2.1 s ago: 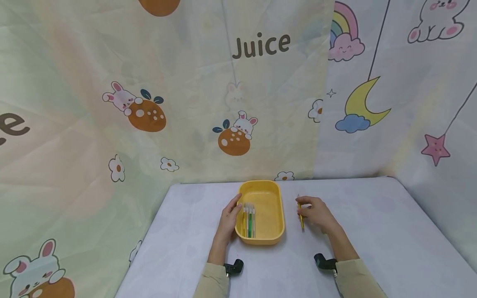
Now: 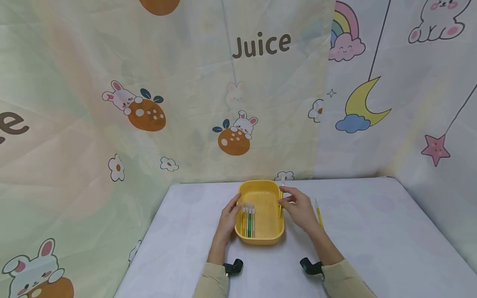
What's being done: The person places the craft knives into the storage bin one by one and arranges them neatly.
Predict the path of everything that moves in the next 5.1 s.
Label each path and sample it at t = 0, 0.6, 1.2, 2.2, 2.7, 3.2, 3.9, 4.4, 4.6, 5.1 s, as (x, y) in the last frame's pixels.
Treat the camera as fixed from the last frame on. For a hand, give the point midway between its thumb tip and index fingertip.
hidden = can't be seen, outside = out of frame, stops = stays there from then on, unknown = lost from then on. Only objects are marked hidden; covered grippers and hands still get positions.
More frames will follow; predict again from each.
gold craft knife with clear cap: (282, 199) (276, 199) (268, 199) (257, 203) (256, 207) (255, 211) (254, 215) (254, 220) stops
right hand: (282, 195) (276, 195) (267, 197) (256, 199) (255, 202) (254, 203) (253, 207) (252, 213) (252, 214) (253, 218)

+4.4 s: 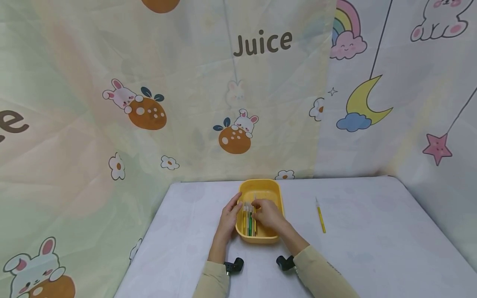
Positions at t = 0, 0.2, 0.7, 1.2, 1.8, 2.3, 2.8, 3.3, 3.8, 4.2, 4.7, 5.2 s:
right hand: (253, 212) (253, 213) (253, 216) (253, 217) (254, 217) (253, 207) (257, 195) (264, 192) (274, 192) (279, 191) (285, 191) (294, 190)

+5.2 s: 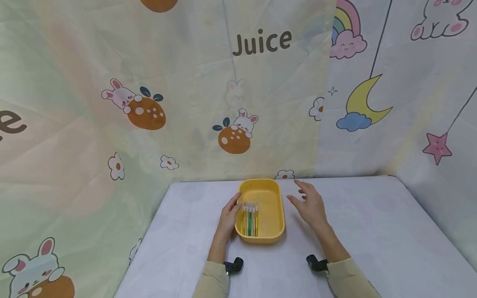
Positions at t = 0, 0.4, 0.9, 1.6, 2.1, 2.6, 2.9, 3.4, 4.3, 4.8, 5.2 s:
right hand: (294, 189) (299, 188) (305, 188) (314, 189) (317, 192) (317, 197) (317, 201) (315, 204) (316, 204) (314, 203) (312, 201)

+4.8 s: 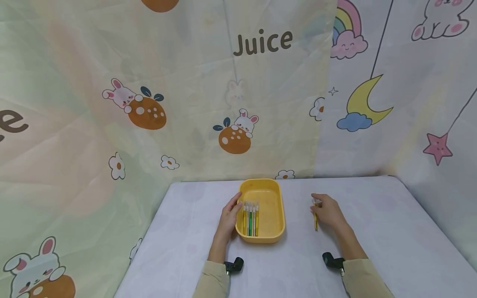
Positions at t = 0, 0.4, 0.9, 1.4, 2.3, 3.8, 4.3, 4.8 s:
gold craft knife with clear cap: (315, 214) (314, 213) (311, 211) (309, 209) (296, 202) (272, 203) (264, 206) (259, 210)
right hand: (315, 203) (313, 201) (312, 200) (309, 197) (296, 192) (271, 196) (262, 198) (258, 202)

